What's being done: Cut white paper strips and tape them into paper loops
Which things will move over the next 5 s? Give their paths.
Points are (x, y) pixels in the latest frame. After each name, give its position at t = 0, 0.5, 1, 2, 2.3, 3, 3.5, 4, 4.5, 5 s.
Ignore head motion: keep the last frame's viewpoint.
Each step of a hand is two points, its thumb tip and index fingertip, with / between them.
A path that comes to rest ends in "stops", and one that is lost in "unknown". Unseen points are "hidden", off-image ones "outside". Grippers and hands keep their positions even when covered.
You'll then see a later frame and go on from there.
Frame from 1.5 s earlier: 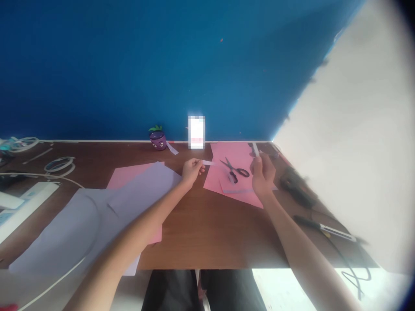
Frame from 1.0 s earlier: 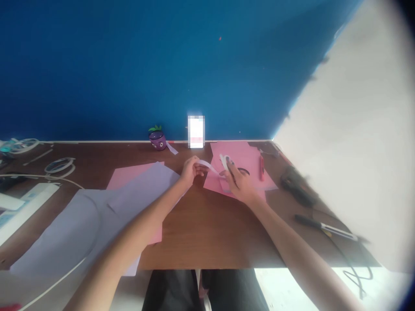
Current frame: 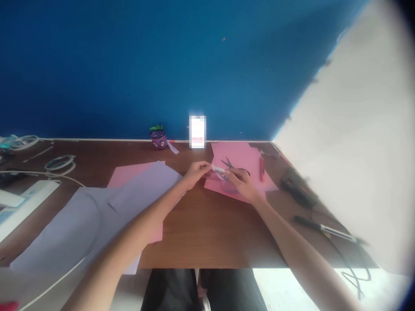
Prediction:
roll of white tape: (222, 173) (224, 175) (224, 176) (224, 176) (224, 176) (226, 175) (228, 175) (228, 176) stops

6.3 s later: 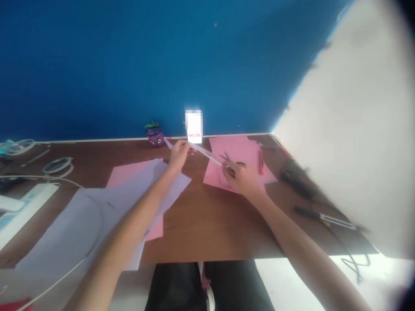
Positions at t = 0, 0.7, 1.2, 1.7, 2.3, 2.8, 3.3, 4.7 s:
pale lavender-white paper strip: (205, 153) (201, 151) (201, 156) (208, 154) (205, 160) (201, 159) (199, 158) (200, 162)
left hand: (191, 143)/(191, 145) (186, 130)/(187, 132) (187, 138)/(184, 138) (198, 145)/(196, 136) (197, 147)/(195, 143) (196, 147)/(197, 139) (194, 149)/(200, 142) (196, 153)/(199, 139)
right hand: (226, 169)/(223, 168) (220, 173)/(220, 174) (223, 169)/(224, 168) (229, 163)/(232, 163) (228, 164)/(230, 163) (228, 164)/(229, 163) (233, 161)/(235, 161) (232, 162)/(234, 161)

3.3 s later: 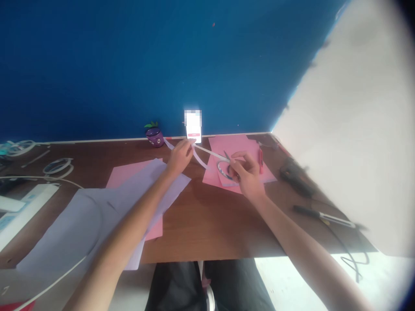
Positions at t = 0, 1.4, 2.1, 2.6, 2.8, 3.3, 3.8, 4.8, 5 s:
roll of white tape: (225, 169) (225, 170) (221, 173) (217, 174) (218, 177) (219, 176) (222, 178) (219, 177) (217, 178)
left hand: (194, 148)/(199, 141) (196, 153)/(198, 138) (196, 149)/(194, 135) (194, 151)/(194, 136) (194, 151)/(192, 136) (194, 147)/(190, 133) (195, 147)/(190, 130) (193, 142)/(196, 134) (195, 143)/(198, 134)
right hand: (232, 160)/(234, 160) (231, 161)/(233, 160) (224, 167)/(225, 165) (223, 168)/(224, 167) (218, 173)/(219, 173) (216, 174)/(220, 174) (218, 172)/(222, 173) (211, 180)/(215, 179) (209, 184)/(211, 183)

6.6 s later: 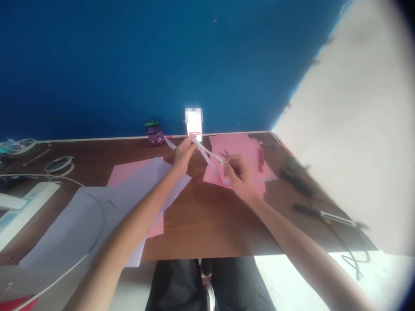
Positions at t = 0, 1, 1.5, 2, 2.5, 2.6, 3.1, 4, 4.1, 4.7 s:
pale lavender-white paper strip: (204, 155) (203, 153) (199, 163) (200, 163) (202, 169) (201, 167) (202, 169) (208, 182) (209, 182) (197, 167)
roll of white tape: (228, 171) (229, 168) (233, 166) (233, 165) (227, 164) (225, 164) (222, 162) (222, 162) (222, 161) (232, 160)
left hand: (196, 143)/(195, 134) (192, 142)/(190, 134) (195, 163)/(195, 162) (193, 164)/(196, 160) (196, 173)/(204, 161) (197, 172)/(205, 161) (202, 173)/(205, 167) (209, 173)/(200, 167) (208, 173)/(200, 165) (197, 166)/(191, 148)
right hand: (228, 165)/(227, 164) (225, 164)/(224, 162) (231, 163)/(230, 161) (234, 162)/(227, 156) (225, 167)/(221, 166) (224, 166)/(221, 166) (219, 169)/(216, 170) (220, 169)/(215, 169) (220, 169)/(216, 169) (230, 162)/(226, 163)

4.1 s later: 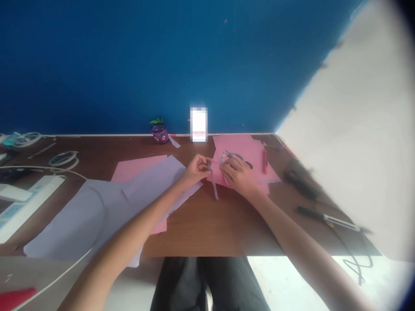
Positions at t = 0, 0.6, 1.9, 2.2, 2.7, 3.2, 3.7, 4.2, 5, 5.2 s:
pale lavender-white paper strip: (213, 181) (202, 167) (200, 168) (199, 166) (196, 158) (196, 164) (204, 159) stops
roll of white tape: (227, 162) (236, 161) (231, 173) (228, 176) (231, 174) (235, 173) stops
left hand: (213, 172)/(204, 165) (202, 165)/(196, 147) (197, 164)/(201, 165) (198, 169)/(206, 169) (191, 166)/(203, 161) (196, 164)/(199, 156) (194, 165)/(198, 162) (207, 166)/(207, 166) (207, 166)/(208, 169) (207, 165)/(206, 171)
right hand: (225, 169)/(220, 169) (235, 163)/(230, 163) (229, 169)/(227, 171) (225, 176)/(226, 177) (216, 178)/(219, 174) (202, 174)/(203, 174) (209, 169)/(208, 171) (212, 170)/(210, 169) stops

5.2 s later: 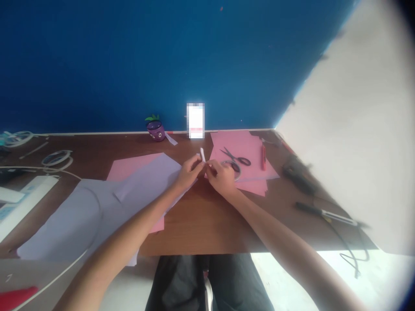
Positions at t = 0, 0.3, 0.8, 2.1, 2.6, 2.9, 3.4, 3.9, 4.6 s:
pale lavender-white paper strip: (203, 158) (203, 159) (203, 159) (202, 163) (203, 164) (204, 165) stops

